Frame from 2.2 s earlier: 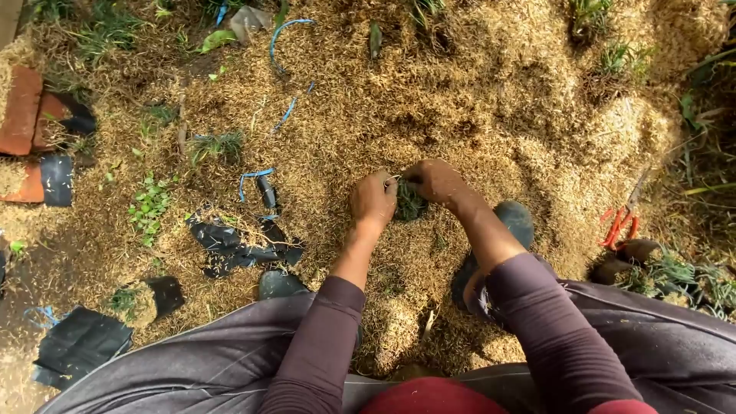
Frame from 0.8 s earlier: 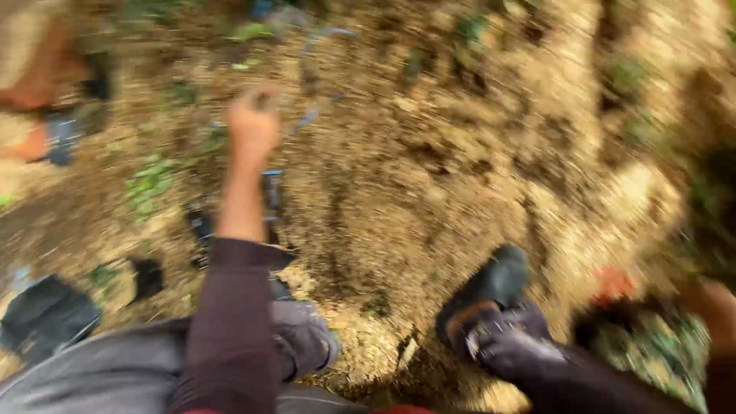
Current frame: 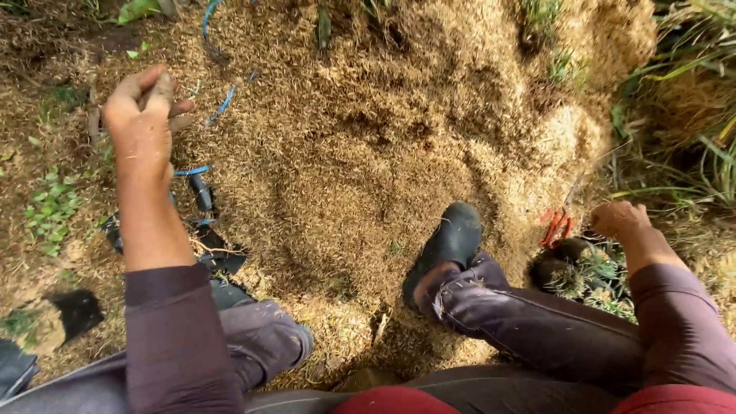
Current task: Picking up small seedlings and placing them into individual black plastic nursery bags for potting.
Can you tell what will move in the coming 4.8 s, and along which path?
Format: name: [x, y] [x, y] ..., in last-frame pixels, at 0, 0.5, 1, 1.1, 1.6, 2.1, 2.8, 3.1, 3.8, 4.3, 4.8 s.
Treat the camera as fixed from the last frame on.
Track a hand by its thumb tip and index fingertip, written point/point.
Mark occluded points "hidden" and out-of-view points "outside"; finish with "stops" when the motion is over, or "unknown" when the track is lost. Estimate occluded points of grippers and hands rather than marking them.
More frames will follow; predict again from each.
small black plastic nursery bag: [201, 192] [201, 192] [201, 192] [201, 192] [169, 193] [264, 162] [299, 176] [294, 175] [288, 177] [305, 197] [320, 181]
left hand: [166, 82]/[160, 69] [91, 55]/[83, 38] [54, 95]/[28, 85] [43, 125]/[23, 119] [26, 120]/[25, 114] [250, 145]/[248, 137] [296, 155]/[287, 166] [286, 153]/[279, 169] [281, 162]/[281, 179] [299, 188]/[282, 184] [305, 166]/[305, 161]
right hand: [609, 228]/[599, 233] [654, 176]/[648, 164] [432, 147]/[417, 129] [278, 200]/[268, 189] [175, 179]/[173, 175] [274, 143]/[281, 136] [304, 178]/[305, 169] [306, 164]/[309, 156] [299, 189]/[284, 187] [322, 164]/[300, 120] [323, 168]/[319, 130]

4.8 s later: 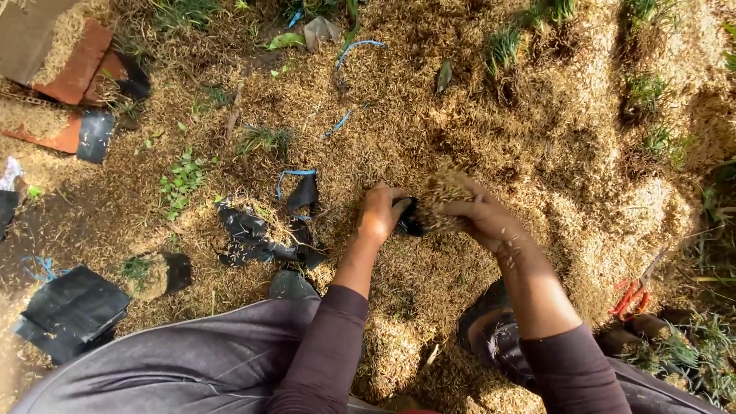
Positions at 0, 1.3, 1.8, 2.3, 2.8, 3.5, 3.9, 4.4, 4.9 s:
small black plastic nursery bag: [409, 219] [411, 213] [430, 215] [416, 209] [432, 223] [432, 223] [432, 223] [432, 223] [428, 212]
green grass seedling clump with roots: [503, 55] [503, 55] [503, 55] [503, 55] [483, 88] [465, 160] [447, 155] [478, 174] [496, 189]
left hand: [404, 201]/[404, 197] [400, 189]/[407, 188] [415, 210]/[417, 204] [404, 191]/[408, 189] [433, 167]/[419, 158] [464, 191]/[452, 171] [450, 181]/[445, 158] [463, 193]/[458, 169] [424, 194]/[421, 181]
right hand: [434, 207]/[436, 175] [420, 225]/[426, 220] [465, 219]/[464, 207] [431, 204]/[420, 195] [466, 114]/[478, 124] [480, 184]/[486, 179] [493, 193]/[489, 188] [459, 203]/[472, 173] [485, 191]/[487, 181]

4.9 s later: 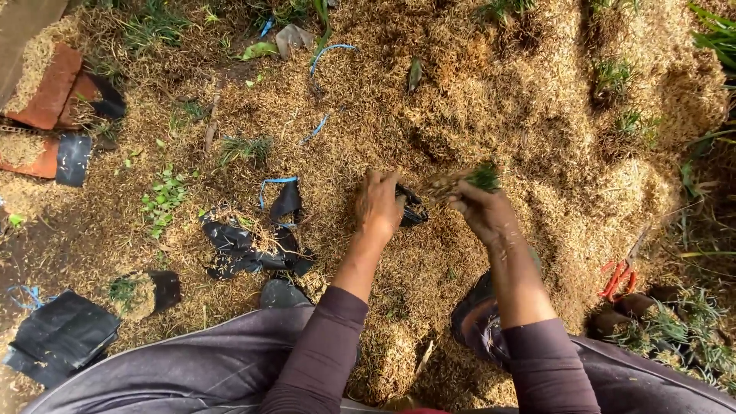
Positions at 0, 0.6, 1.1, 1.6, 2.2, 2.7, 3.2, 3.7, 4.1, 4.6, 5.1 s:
small black plastic nursery bag: [411, 208] [408, 208] [401, 217] [399, 221] [399, 214] [398, 217] [397, 213] [408, 215] [399, 207] [405, 210] [392, 214]
green grass seedling clump with roots: [474, 181] [439, 187] [401, 202] [402, 195] [390, 197] [392, 203] [388, 203] [398, 207] [405, 221] [400, 223] [400, 231]
left hand: [404, 191]/[401, 178] [397, 197]/[396, 193] [395, 201]/[398, 191] [401, 212]/[390, 187] [380, 209]/[380, 193] [383, 216]/[384, 195] [383, 205]/[383, 192] [391, 196]/[394, 194] [401, 212]/[390, 187] [397, 222]/[390, 190] [389, 225]/[382, 185]
right hand: [463, 183]/[464, 173] [427, 183]/[437, 183] [414, 206]/[402, 200] [409, 215]/[401, 206] [419, 198]/[413, 194] [407, 215]/[404, 204] [405, 234]/[402, 229] [416, 205]/[417, 189] [405, 195]/[398, 189] [431, 232]/[433, 213] [409, 206]/[414, 175]

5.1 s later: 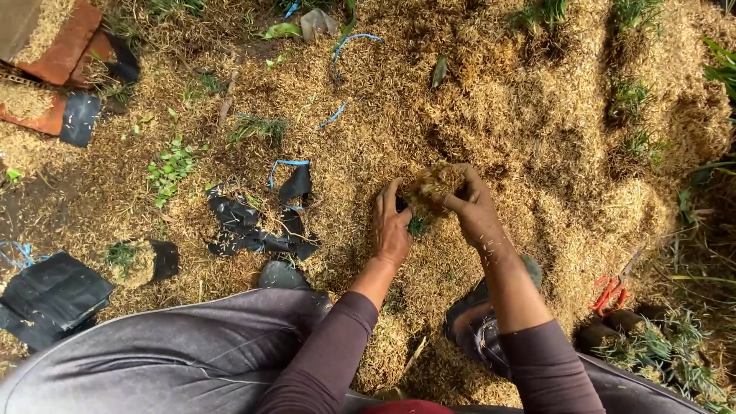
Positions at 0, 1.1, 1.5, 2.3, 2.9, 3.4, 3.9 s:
small black plastic nursery bag: [406, 207] [418, 213] [415, 209] [415, 205] [422, 208] [430, 204] [435, 210]
green grass seedling clump with roots: [417, 224] [418, 227] [416, 226] [421, 220] [420, 208] [427, 193] [439, 199]
left hand: [405, 218]/[402, 177] [405, 226]/[413, 215] [408, 217]/[413, 201] [409, 214]/[416, 200] [408, 200]/[416, 196] [425, 195]/[421, 175] [432, 203]/[436, 180]
right hand: [430, 200]/[438, 169] [441, 187]/[438, 171] [438, 210]/[443, 185] [424, 194]/[415, 179] [435, 193]/[429, 180] [433, 252]/[433, 234] [469, 223]/[481, 198]

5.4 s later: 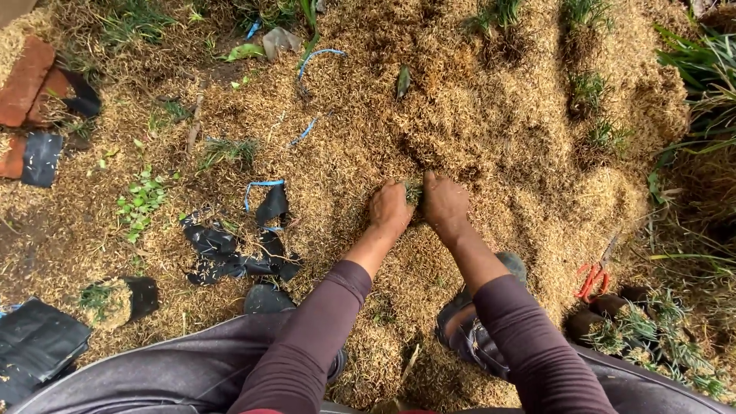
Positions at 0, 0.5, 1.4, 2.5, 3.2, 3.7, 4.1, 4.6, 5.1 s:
small black plastic nursery bag: [415, 207] [422, 209] [422, 200] [422, 214] [419, 225] [425, 220] [421, 219] stops
green grass seedling clump with roots: [413, 192] [420, 189] [420, 185] [419, 194] [424, 203] [428, 206] [427, 205] [427, 225] [433, 234]
left hand: [409, 199]/[405, 190] [414, 200]/[410, 194] [407, 195]/[408, 189] [417, 215]/[411, 219] [408, 209]/[401, 203] [417, 213]/[414, 205] [410, 210]/[406, 203] [414, 202]/[409, 202] [429, 216]/[411, 199]
right hand: [429, 199]/[431, 190] [434, 194]/[437, 185] [433, 198]/[429, 178] [422, 212]/[425, 191] [412, 217]/[428, 193] [425, 227]/[429, 192] [419, 223]/[429, 187] [430, 236]/[417, 208] [453, 219]/[449, 204]

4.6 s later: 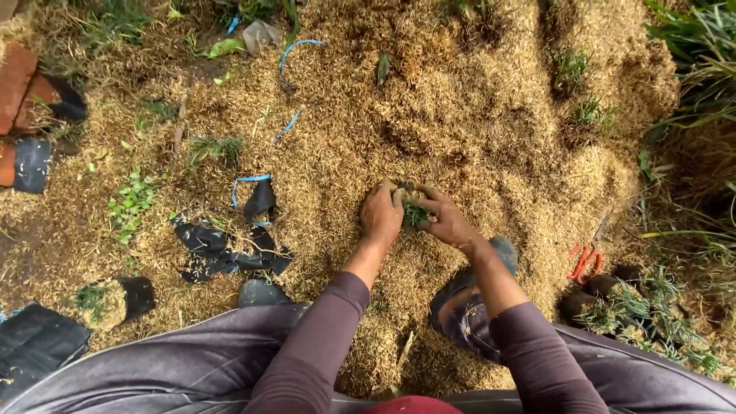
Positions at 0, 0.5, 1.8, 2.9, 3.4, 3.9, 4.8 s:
left hand: [399, 191]/[396, 192] [415, 204]/[396, 188] [418, 210]/[395, 195] [400, 218]/[409, 204] [400, 213]/[394, 190] [395, 217]/[395, 201] [414, 210]/[411, 203]
right hand: [417, 223]/[403, 197] [442, 207]/[437, 192] [402, 209]/[400, 192] [437, 213]/[435, 201] [416, 197]/[410, 191] [404, 193]/[400, 186] [414, 199]/[416, 189]

